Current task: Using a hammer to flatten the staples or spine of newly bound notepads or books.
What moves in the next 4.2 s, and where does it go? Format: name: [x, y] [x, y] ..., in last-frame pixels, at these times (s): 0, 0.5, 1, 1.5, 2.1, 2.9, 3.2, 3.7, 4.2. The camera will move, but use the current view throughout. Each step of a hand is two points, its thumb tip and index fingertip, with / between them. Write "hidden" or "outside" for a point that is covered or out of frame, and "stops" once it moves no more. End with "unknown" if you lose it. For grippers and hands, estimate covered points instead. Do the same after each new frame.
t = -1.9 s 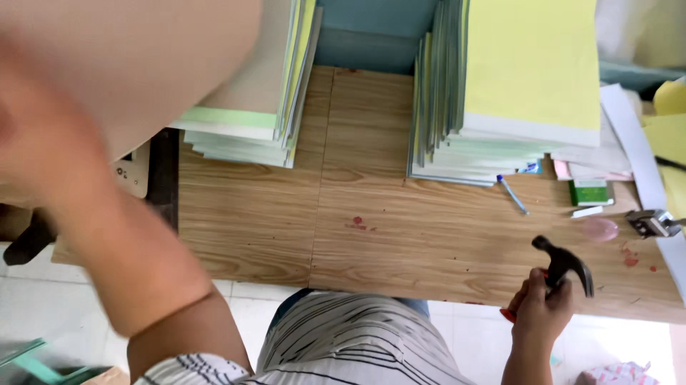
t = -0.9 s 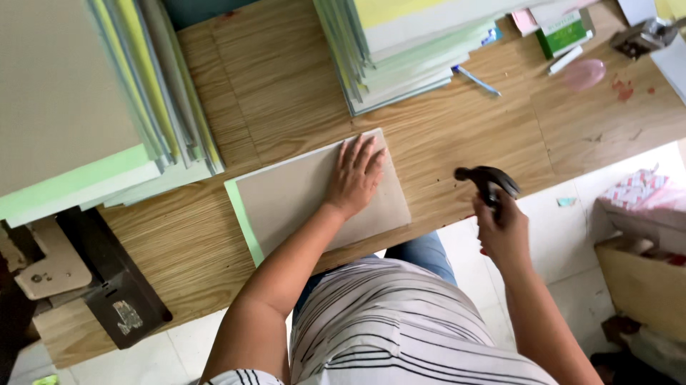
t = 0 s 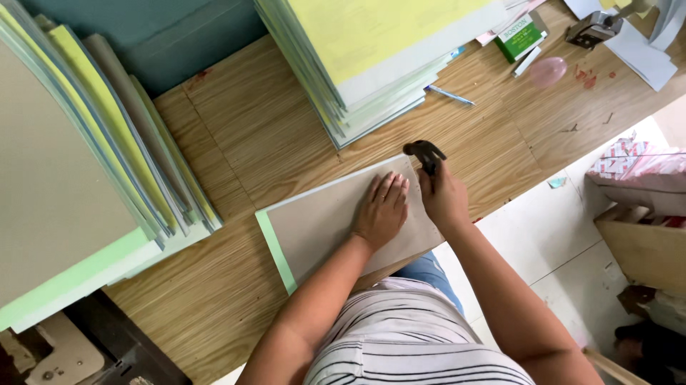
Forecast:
black claw hammer with red grip: [428, 158] [424, 158] [426, 162] [438, 158] [433, 167] [444, 178] [433, 179] [449, 185] [444, 184]
left hand: [407, 205]/[406, 182] [408, 205]/[407, 181] [410, 205]/[408, 181] [409, 208]/[402, 198] [410, 206]/[402, 197] [407, 225]/[399, 187] stops
right hand: [418, 173]/[431, 172] [419, 172]/[432, 172] [421, 176]/[434, 174] [426, 174]/[437, 178] [426, 184]/[439, 182] [435, 193]/[449, 192] [429, 191]/[443, 192] [439, 200]/[452, 199] [439, 194]/[448, 194]

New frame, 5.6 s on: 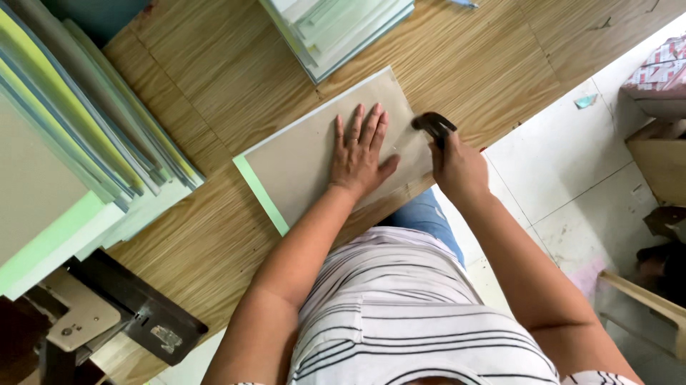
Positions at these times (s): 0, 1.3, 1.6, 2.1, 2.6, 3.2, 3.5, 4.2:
black claw hammer with red grip: [435, 128] [434, 133] [442, 135] [448, 147] [444, 154] [470, 145] [450, 152] [455, 150]
left hand: [398, 158]/[386, 113] [399, 159]/[386, 116] [405, 184]/[421, 166] [405, 180]/[424, 166] [404, 183]/[423, 170] [404, 180]/[422, 168] [403, 182]/[423, 169] [405, 193]/[395, 160]
right hand: [431, 143]/[446, 141] [430, 148]/[444, 149] [433, 155]/[449, 153] [442, 165]/[457, 165] [439, 169]/[452, 173] [453, 162]/[465, 162] [444, 167]/[456, 171] [437, 166]/[451, 169]

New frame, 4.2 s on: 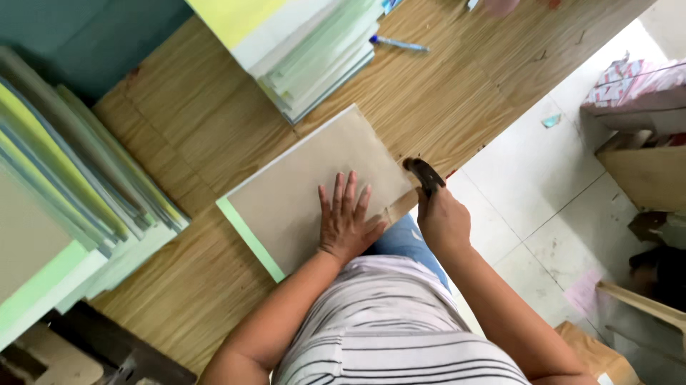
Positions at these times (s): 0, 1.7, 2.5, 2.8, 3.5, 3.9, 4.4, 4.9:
black claw hammer with red grip: [426, 176] [572, 108] [526, 91] [514, 111] [489, 133] [410, 109] [402, 104] [402, 107]
yellow notepad with cardboard back: [316, 192] outside outside outside hidden hidden hidden hidden
yellow notepad with cardboard back: [24, 241] [24, 241] outside outside [315, 205] [324, 195] stops
left hand: [384, 220]/[371, 189] outside outside [78, 187]/[30, 171] [349, 234]/[352, 207] [400, 173]/[393, 148] [394, 168]/[391, 144] [392, 166]/[391, 143]
right hand: [411, 192]/[425, 194] [550, 125]/[554, 134] [513, 111]/[515, 120] [496, 124]/[505, 136] [487, 151]/[492, 152] [407, 127]/[417, 118] [394, 125]/[409, 118] [395, 122]/[408, 114]

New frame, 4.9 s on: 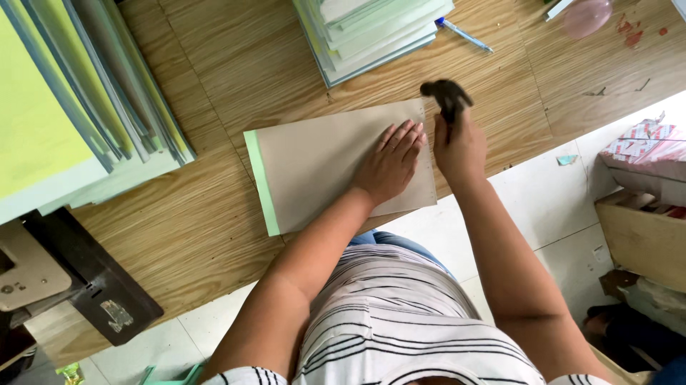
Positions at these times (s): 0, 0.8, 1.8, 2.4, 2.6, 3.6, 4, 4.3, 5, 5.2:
black claw hammer with red grip: [448, 102] [462, 123] [441, 141] [459, 144] [457, 149] [440, 141] [405, 154] [409, 142] [413, 151] [411, 154]
yellow notepad with cardboard back: [341, 166] [338, 161] [339, 166] [342, 165] [341, 168] [329, 172] [288, 182] stops
left hand: [418, 159]/[425, 136] [415, 160]/[421, 137] [417, 164]/[405, 126] [417, 168]/[404, 129] [416, 169]/[403, 130] [405, 164]/[386, 127] [373, 171]/[344, 127] [373, 181]/[341, 130] stops
right hand: [436, 115]/[451, 111] [443, 136]/[457, 136] [432, 154]/[447, 155] [440, 159]/[455, 159] [438, 164]/[455, 159] [426, 157]/[443, 155] [394, 171]/[410, 165] [396, 162]/[412, 160] [400, 170]/[417, 165] [400, 172]/[417, 162]

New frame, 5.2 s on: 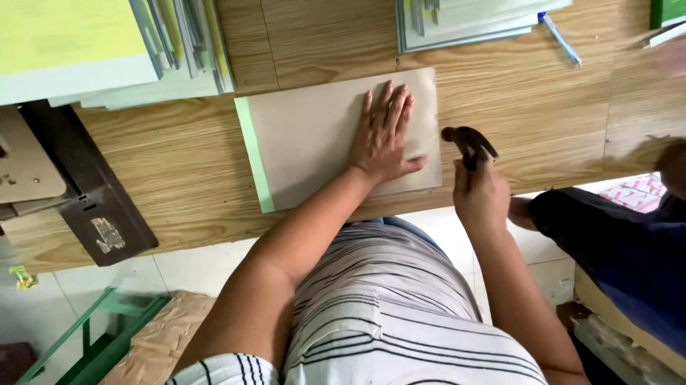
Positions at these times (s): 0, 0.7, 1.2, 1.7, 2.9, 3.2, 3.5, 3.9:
black claw hammer with red grip: [469, 147] [461, 150] [456, 156] [455, 178] [459, 177] [465, 193] [458, 184] [462, 184]
left hand: [423, 161]/[409, 95] [427, 169]/[409, 96] [430, 168]/[411, 96] [421, 150]/[410, 95] [423, 152]/[413, 98] [421, 151]/[410, 98] [422, 150]/[411, 96] [416, 167]/[407, 113]
right hand: [452, 163]/[472, 157] [447, 163]/[463, 166] [446, 171]/[463, 176] [447, 195]/[460, 202] [450, 194]/[460, 204] [463, 202]/[469, 218] [451, 192]/[462, 205] [450, 199]/[464, 201]

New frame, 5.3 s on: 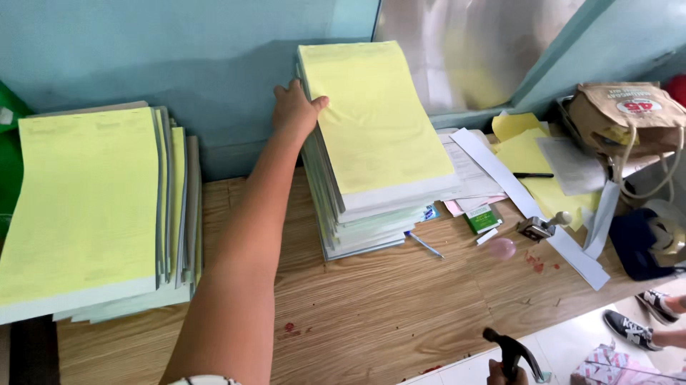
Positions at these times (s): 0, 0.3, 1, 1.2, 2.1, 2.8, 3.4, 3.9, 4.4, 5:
black claw hammer with red grip: hidden [496, 341] [408, 314] [429, 332] [435, 354] [436, 329] [403, 353] [358, 293] stops
yellow notepad with cardboard back: [84, 209] [84, 209] [84, 209] [84, 209] [44, 198] [30, 381] [252, 363] [278, 358] stops
left hand: [330, 92]/[304, 80] [299, 108]/[270, 96] [173, 162]/[128, 152] [161, 142]/[110, 127] [118, 109]/[95, 130] outside [307, 331]/[311, 311] [331, 331]/[340, 313] stops

